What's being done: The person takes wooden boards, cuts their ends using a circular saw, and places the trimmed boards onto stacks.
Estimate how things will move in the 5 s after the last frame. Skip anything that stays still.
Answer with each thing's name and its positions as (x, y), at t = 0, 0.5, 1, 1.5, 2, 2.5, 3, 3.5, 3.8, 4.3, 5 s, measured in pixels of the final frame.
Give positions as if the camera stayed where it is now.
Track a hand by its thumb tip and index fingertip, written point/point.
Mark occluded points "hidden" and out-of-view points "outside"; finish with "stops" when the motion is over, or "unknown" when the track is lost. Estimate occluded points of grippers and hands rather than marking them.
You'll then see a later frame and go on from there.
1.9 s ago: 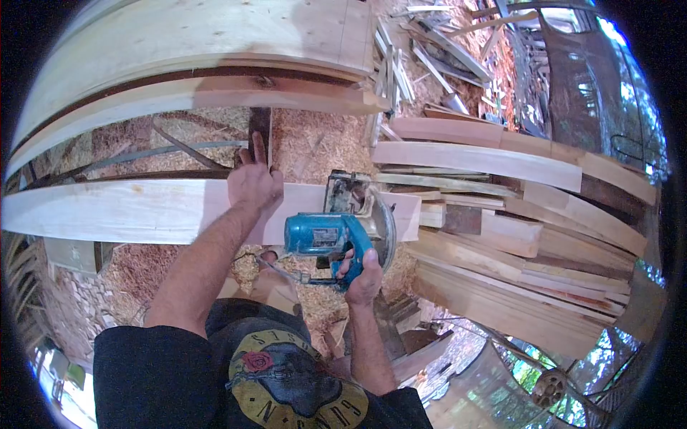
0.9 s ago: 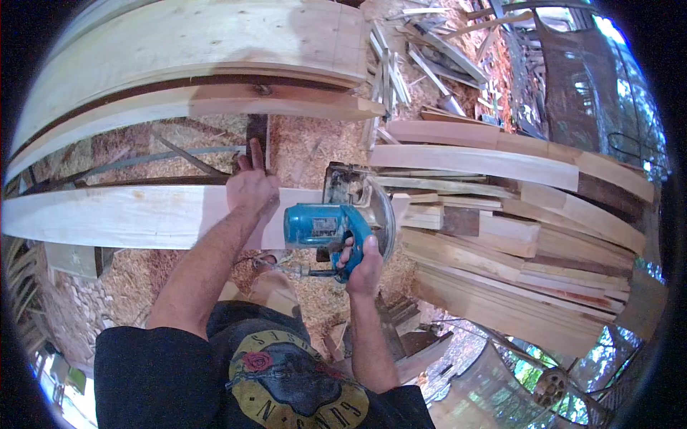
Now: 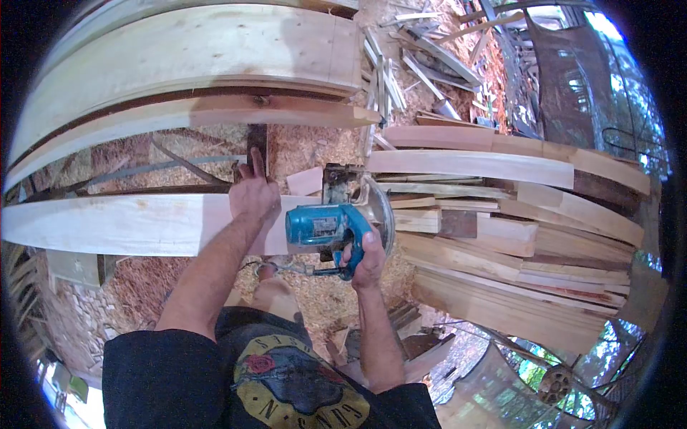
teal circular saw: (340, 223) (344, 225) (346, 226) (338, 223) (348, 232) (355, 271) (335, 261) stops
long pale wooden board: (161, 224) (161, 224) (161, 224) (161, 224) (161, 224) (161, 224) (161, 224) (161, 224) (161, 224) (161, 224) (123, 216)
left hand: (270, 186)/(262, 191) (272, 189)/(255, 159) (282, 187)/(267, 193) (282, 188)/(268, 195) (282, 184)/(265, 160) (281, 183)/(272, 155) (269, 179)/(260, 154) (254, 168)/(245, 152) (273, 181)/(269, 154) (280, 181)/(261, 161) (129, 204)/(123, 176)
right hand: (372, 232)/(360, 219) (375, 235)/(365, 221) (379, 237)/(368, 223) (375, 236)/(368, 221) (407, 256)/(395, 236) (385, 270)/(385, 265) (350, 255)/(353, 258) (340, 258)/(344, 258) (330, 273)/(331, 273) (298, 267)/(291, 262) (285, 255)/(276, 254)

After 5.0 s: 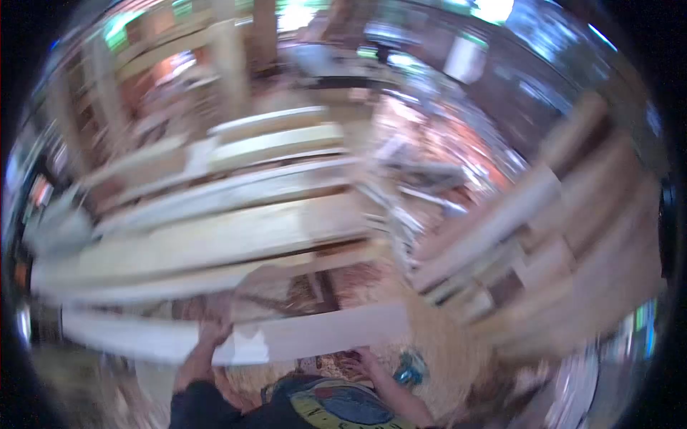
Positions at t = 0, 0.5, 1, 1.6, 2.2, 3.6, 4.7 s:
long pale wooden board: (220, 341) (201, 345) (213, 349) (224, 350) (303, 336) (375, 298) (418, 217)
left hand: (232, 324)/(226, 306) (169, 352)/(166, 361) (180, 351)/(191, 353) (168, 349)/(179, 342) (163, 292)/(178, 280) (292, 232)/(308, 239) (433, 146)/(437, 149)
right hand: (352, 349)/(346, 352) (342, 338)/(346, 336) (281, 319)/(284, 309) (268, 332)/(286, 331) (343, 328)/(357, 314) (465, 326)/(477, 311) (481, 251)/(484, 242)

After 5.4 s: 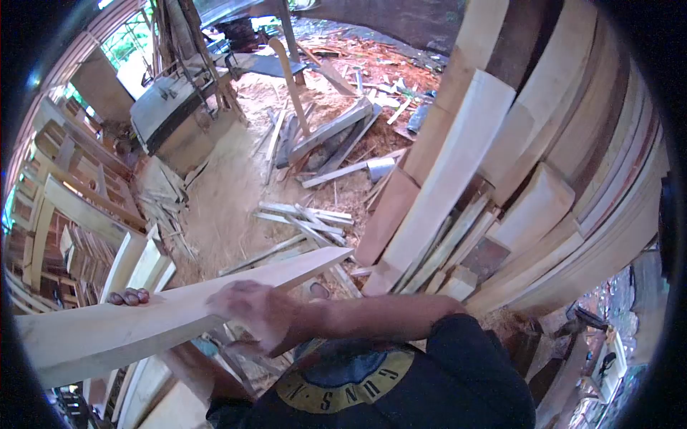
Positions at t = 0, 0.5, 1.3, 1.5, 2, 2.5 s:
long pale wooden board: (166, 316) (143, 171) (222, 55) (278, 6) (354, 0) outside
left hand: (109, 314)/(118, 302) (120, 179)/(130, 167) (206, 63)/(215, 59) (264, 14)/(270, 15) (339, 4)/(344, 9) (364, 19)/(364, 25)
right hand: (234, 342)/(215, 305) (168, 178)/(165, 155) (254, 70)/(256, 61) (302, 28)/(305, 22) (357, 20)/(364, 18) (377, 24)/(385, 22)

